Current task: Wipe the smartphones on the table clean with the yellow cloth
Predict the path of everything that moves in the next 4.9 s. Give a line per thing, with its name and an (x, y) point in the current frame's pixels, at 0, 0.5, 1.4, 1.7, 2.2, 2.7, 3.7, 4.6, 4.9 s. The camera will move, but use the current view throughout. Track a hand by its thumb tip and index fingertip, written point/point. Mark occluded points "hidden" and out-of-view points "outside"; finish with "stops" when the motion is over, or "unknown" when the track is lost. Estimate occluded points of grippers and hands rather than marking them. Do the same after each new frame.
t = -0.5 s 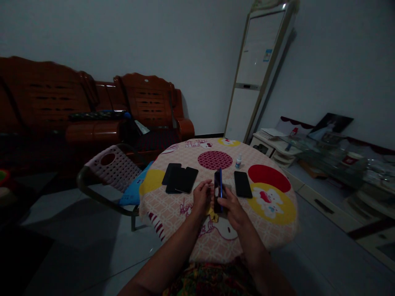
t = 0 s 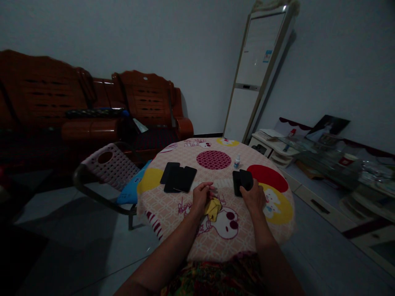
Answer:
yellow cloth: (213, 209) (213, 209) (213, 209) (213, 209) (213, 209) (210, 212) hidden (214, 195) (221, 185)
smartphone with gray back: (188, 179) (188, 179) (188, 179) (188, 179) (188, 179) (189, 179) (210, 185) (220, 190) (219, 198)
left hand: (210, 188)/(212, 184) (211, 188)/(212, 185) (211, 188)/(213, 185) (212, 188)/(213, 185) (198, 186)/(198, 175) (193, 187)/(186, 174) (205, 180)/(215, 180) (211, 182)/(224, 188) (214, 184)/(226, 190)
right hand: (242, 187)/(254, 181) (237, 186)/(246, 182) (235, 186)/(245, 182) (235, 187)/(245, 180) (240, 187)/(251, 183) (216, 197)/(217, 191) unknown

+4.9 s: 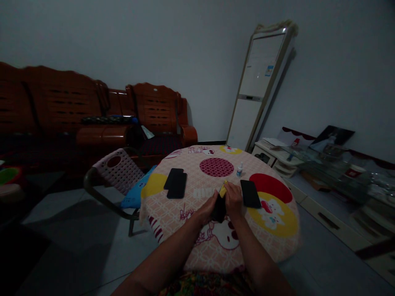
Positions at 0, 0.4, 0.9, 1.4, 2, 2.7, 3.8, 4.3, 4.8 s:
yellow cloth: (223, 191) (222, 195) (226, 190) (227, 189) (215, 199) (219, 197) (223, 191) (217, 196) (228, 191)
smartphone with gray back: (221, 204) (221, 203) (221, 202) (221, 202) (215, 194) (218, 198) stops
left hand: (216, 190)/(228, 197) (217, 190)/(228, 197) (217, 190)/(228, 200) (217, 190)/(228, 198) (206, 186)/(219, 191) (210, 187)/(223, 193) (214, 189)/(227, 197) (211, 187)/(225, 195) (211, 187)/(227, 196)
right hand: (227, 191)/(222, 184) (227, 194)/(221, 188) (232, 191)/(227, 185) (233, 191)/(227, 184) (222, 199)/(215, 195) (226, 197)/(220, 191) (229, 192)/(223, 186) (223, 196)/(216, 191) (234, 192)/(228, 187)

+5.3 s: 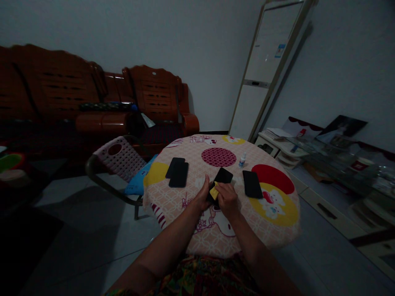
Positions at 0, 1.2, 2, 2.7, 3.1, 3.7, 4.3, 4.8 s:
yellow cloth: (214, 192) (205, 201) (215, 192) (212, 197) (217, 192) (211, 198) (207, 203) (218, 190)
right hand: (220, 192)/(213, 187) (211, 198)/(203, 195) (221, 193)/(214, 189) (220, 196)/(211, 194) (225, 192)/(216, 187) (217, 196)/(210, 193) (210, 202)/(205, 201) (223, 188)/(216, 184)

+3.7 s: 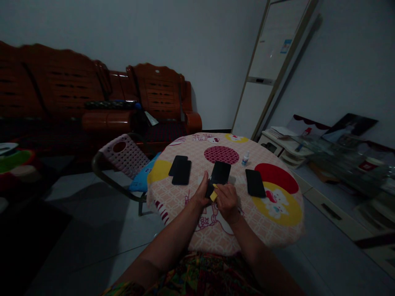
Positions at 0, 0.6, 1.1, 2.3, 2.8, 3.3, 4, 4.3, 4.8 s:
yellow cloth: (214, 196) (209, 201) (220, 188) (214, 197) (214, 198) (220, 189) (219, 188) (213, 197) (216, 197)
smartphone with gray back: (218, 180) (219, 182) (222, 187) (216, 180) (216, 180) (221, 186) (223, 190) (222, 186) (214, 181)
right hand: (220, 194)/(212, 191) (212, 199)/(207, 199) (226, 186)/(219, 182) (219, 196)/(212, 195) (220, 196)/(213, 195) (226, 188)/(219, 184) (225, 188)/(218, 183) (217, 195)/(209, 191) (222, 197)/(214, 194)

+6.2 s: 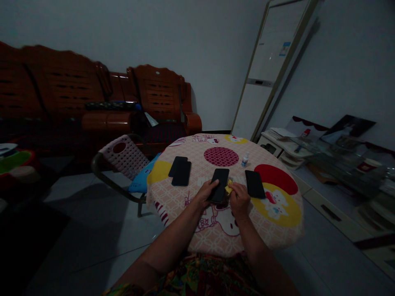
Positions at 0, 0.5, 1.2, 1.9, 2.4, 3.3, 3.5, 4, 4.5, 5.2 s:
yellow cloth: (228, 189) (227, 189) (230, 187) (231, 186) (234, 186) (214, 191) (211, 192) (228, 182) stops
smartphone with gray back: (218, 186) (219, 187) (220, 189) (221, 190) (222, 191) (217, 187) (216, 188) (220, 193) stops
left hand: (220, 180)/(221, 182) (222, 183)/(222, 181) (224, 186)/(226, 182) (225, 187)/(227, 184) (225, 187)/(227, 187) (214, 179)/(220, 184) (213, 181)/(217, 183) (218, 183)/(225, 187) (217, 182)/(227, 189) (217, 182)/(227, 189)
right hand: (235, 190)/(227, 186) (234, 190)/(227, 186) (238, 188)/(231, 181) (238, 189)/(231, 182) (242, 188)/(236, 180) (222, 192)/(214, 187) (217, 195)/(212, 187) (230, 185)/(224, 180) stops

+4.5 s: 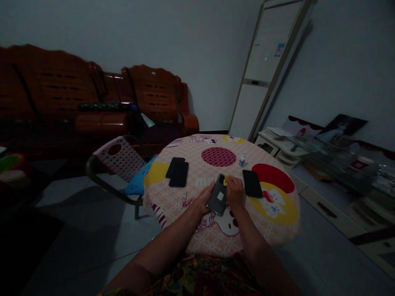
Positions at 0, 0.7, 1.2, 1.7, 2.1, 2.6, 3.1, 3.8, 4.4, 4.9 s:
yellow cloth: (226, 181) (224, 182) (226, 179) (226, 180) (223, 178) (219, 184) (221, 180) (221, 184) (219, 186) (224, 182)
right hand: (229, 183)/(223, 179) (228, 185)/(222, 181) (230, 181)/(223, 177) (229, 181)/(223, 178) (226, 180)/(220, 176) (222, 186)/(216, 183) (223, 183)/(217, 180) (223, 187)/(218, 185) (222, 187)/(217, 181) (224, 185)/(220, 185)

